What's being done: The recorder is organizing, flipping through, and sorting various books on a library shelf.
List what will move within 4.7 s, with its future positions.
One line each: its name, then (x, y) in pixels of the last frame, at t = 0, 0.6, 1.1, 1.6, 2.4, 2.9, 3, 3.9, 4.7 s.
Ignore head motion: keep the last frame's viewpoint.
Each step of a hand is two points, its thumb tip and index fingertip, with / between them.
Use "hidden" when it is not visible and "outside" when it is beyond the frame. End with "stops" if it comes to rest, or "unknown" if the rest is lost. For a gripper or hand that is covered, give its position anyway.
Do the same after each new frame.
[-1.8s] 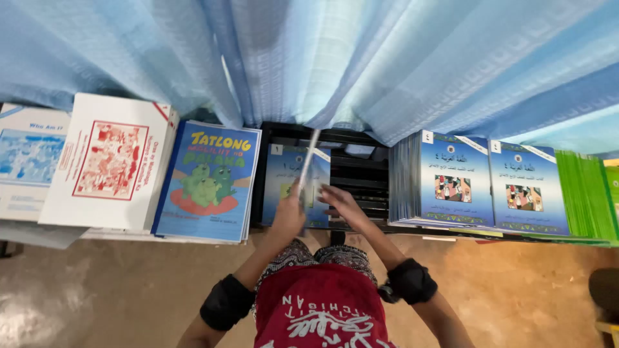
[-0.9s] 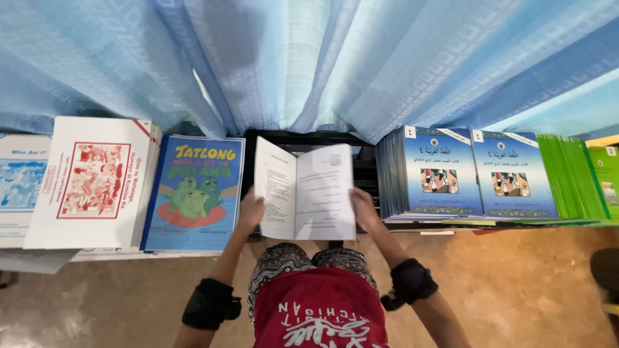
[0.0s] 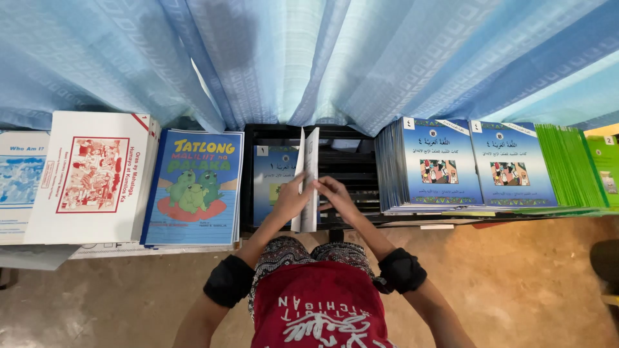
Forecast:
blue Arabic textbook with dark green picture: (307, 180) (295, 180) (296, 180) (300, 178) (328, 178) (398, 169) (400, 164) (385, 160) (433, 160)
left hand: (314, 183)/(303, 171) (308, 180)/(301, 179) (305, 177)/(302, 180) (278, 176)/(278, 182) (302, 178)/(307, 184) (371, 161)/(364, 146) (371, 165)/(364, 142) (358, 173)/(341, 153) (297, 210)/(286, 196)
right hand: (317, 183)/(312, 185) (307, 185)/(302, 182) (306, 185)/(303, 182) (335, 182)/(330, 175) (344, 203)/(347, 183) (421, 184)/(430, 169) (425, 185)/(436, 168) (409, 207)/(404, 176) (329, 210)/(321, 192)

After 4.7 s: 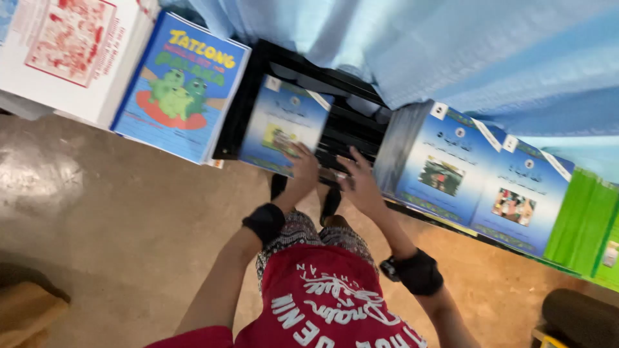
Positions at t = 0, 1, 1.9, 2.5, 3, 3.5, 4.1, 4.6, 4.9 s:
blue Arabic textbook with yellow picture: (285, 129) (341, 127) (347, 138) (350, 142) (332, 153) (422, 189) (525, 214) (541, 213) (536, 211)
left hand: (307, 162)/(301, 144) (335, 168)/(331, 136) (298, 139)/(304, 121) (291, 147)/(289, 129) (294, 148)/(299, 136) (354, 172)/(367, 150) (456, 191)/(460, 177) (470, 222)/(472, 184) (458, 233)/(469, 185)
right hand: (341, 179)/(341, 158) (333, 136)/(333, 144) (384, 152)/(377, 145) (408, 153)/(394, 148) (348, 176)/(355, 160) (425, 221)/(442, 197) (525, 239)/(543, 229) (518, 229)/(542, 222) (518, 226)/(541, 218)

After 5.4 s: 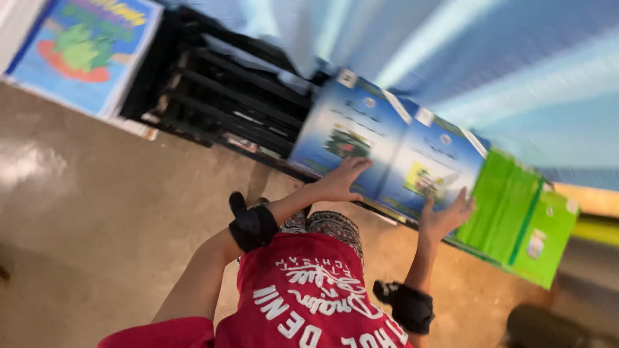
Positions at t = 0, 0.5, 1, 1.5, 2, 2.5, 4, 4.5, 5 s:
blue Tatlong Palaka frog storybook: (82, 46) (82, 46) (82, 46) (112, 68) (139, 78) (117, 79) (158, 112) (159, 105) (165, 104)
left hand: (361, 200)/(372, 161) (246, 174)/(239, 147) (176, 116)/(152, 97) (163, 124)/(168, 120) (114, 112)/(116, 96) (183, 136)/(181, 135) (196, 146)/(195, 144) (96, 118)/(96, 114) (165, 134)/(165, 103)
right hand: (429, 198)/(464, 189) (325, 164)/(332, 143) (210, 145)/(206, 129) (197, 140)/(204, 121) (216, 156)/(224, 151) (182, 143)/(183, 136) (184, 162)/(194, 139) (236, 170)/(239, 154) (219, 163)/(222, 148)

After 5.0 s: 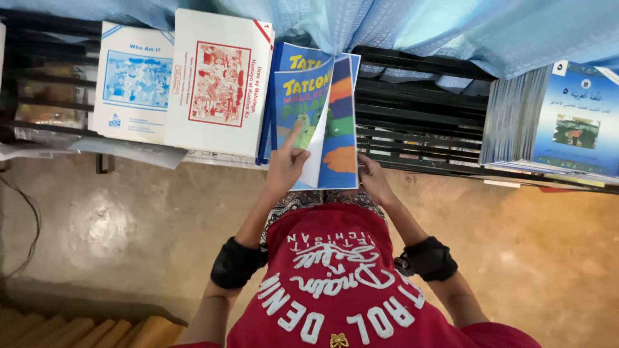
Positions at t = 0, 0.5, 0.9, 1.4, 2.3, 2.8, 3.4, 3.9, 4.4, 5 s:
blue Tatlong Palaka frog storybook: (314, 126) (312, 128) (311, 133) (300, 128) (428, 128) (427, 125) (451, 118) stops
blue Tatlong Palaka frog storybook: (308, 60) (308, 60) (308, 60) (308, 60) (308, 60) (308, 60) (308, 60) (303, 114) stops
left hand: (308, 154)/(301, 125) (286, 160)/(295, 160) (285, 165)/(295, 164) (242, 165)/(255, 159) (380, 152)/(380, 145) (388, 150)/(387, 138) (358, 119)/(348, 97) (323, 135)/(319, 133) (302, 123)/(298, 129) (295, 125)/(302, 131)
right hand: (353, 168)/(349, 153) (347, 176)/(342, 160) (343, 184)/(339, 170) (352, 181)/(345, 170) (448, 177)/(441, 168) (457, 168)/(450, 164) (445, 172)/(462, 155) (370, 138)/(363, 130) (346, 141)/(336, 149) (332, 138)/(326, 134)

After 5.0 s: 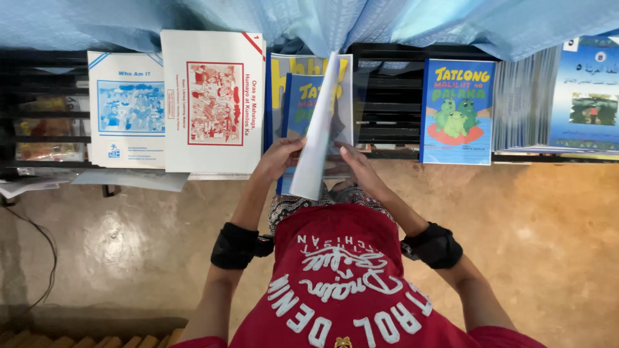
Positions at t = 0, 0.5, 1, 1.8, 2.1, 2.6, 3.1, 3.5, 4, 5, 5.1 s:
blue Tatlong Palaka frog storybook: (313, 130) (312, 127) (327, 130) (329, 135) (314, 136) (331, 134) (386, 124) (436, 117) (439, 115) (458, 112) (458, 112)
left hand: (305, 138)/(312, 142) (246, 140)/(255, 138) (298, 141)/(310, 139) (285, 151)/(296, 152) (244, 154)/(259, 141) (329, 161)/(334, 144) (335, 164)/(333, 137) (388, 150)/(388, 129) (391, 142)/(392, 122) (341, 136)/(315, 127) (330, 145)/(317, 132)
right hand: (344, 148)/(336, 143) (370, 151)/(364, 146) (359, 160)/(353, 149) (359, 160)/(353, 150) (366, 163)/(360, 154) (363, 164)/(360, 150) (403, 148)/(391, 143) (460, 162)/(456, 146) (443, 170)/(469, 147) (433, 160)/(436, 135) (418, 153)/(417, 129)

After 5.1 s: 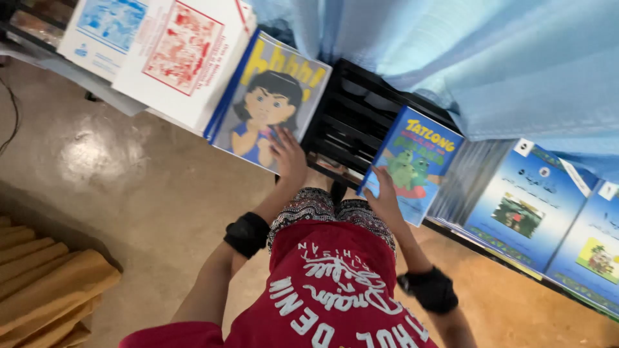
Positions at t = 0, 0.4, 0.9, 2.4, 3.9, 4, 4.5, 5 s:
gray Shhhh storybook with girl on cover: (268, 103) (277, 123) (283, 134) (252, 129) (364, 147) (384, 154) (396, 171) (408, 160)
left hand: (290, 144)/(281, 125) (284, 139)/(284, 134) (227, 138)/(234, 128) (195, 122)/(205, 129) (362, 187)/(365, 151) (355, 175)/(374, 168) (341, 177)/(342, 162) (353, 176)/(354, 153)
right hand: (365, 189)/(374, 167) (315, 147)/(313, 143) (310, 160)/(310, 154) (318, 174)/(318, 159) (375, 184)/(373, 166) (390, 188)/(392, 170) (406, 207)/(403, 195) (395, 220)/(411, 203)

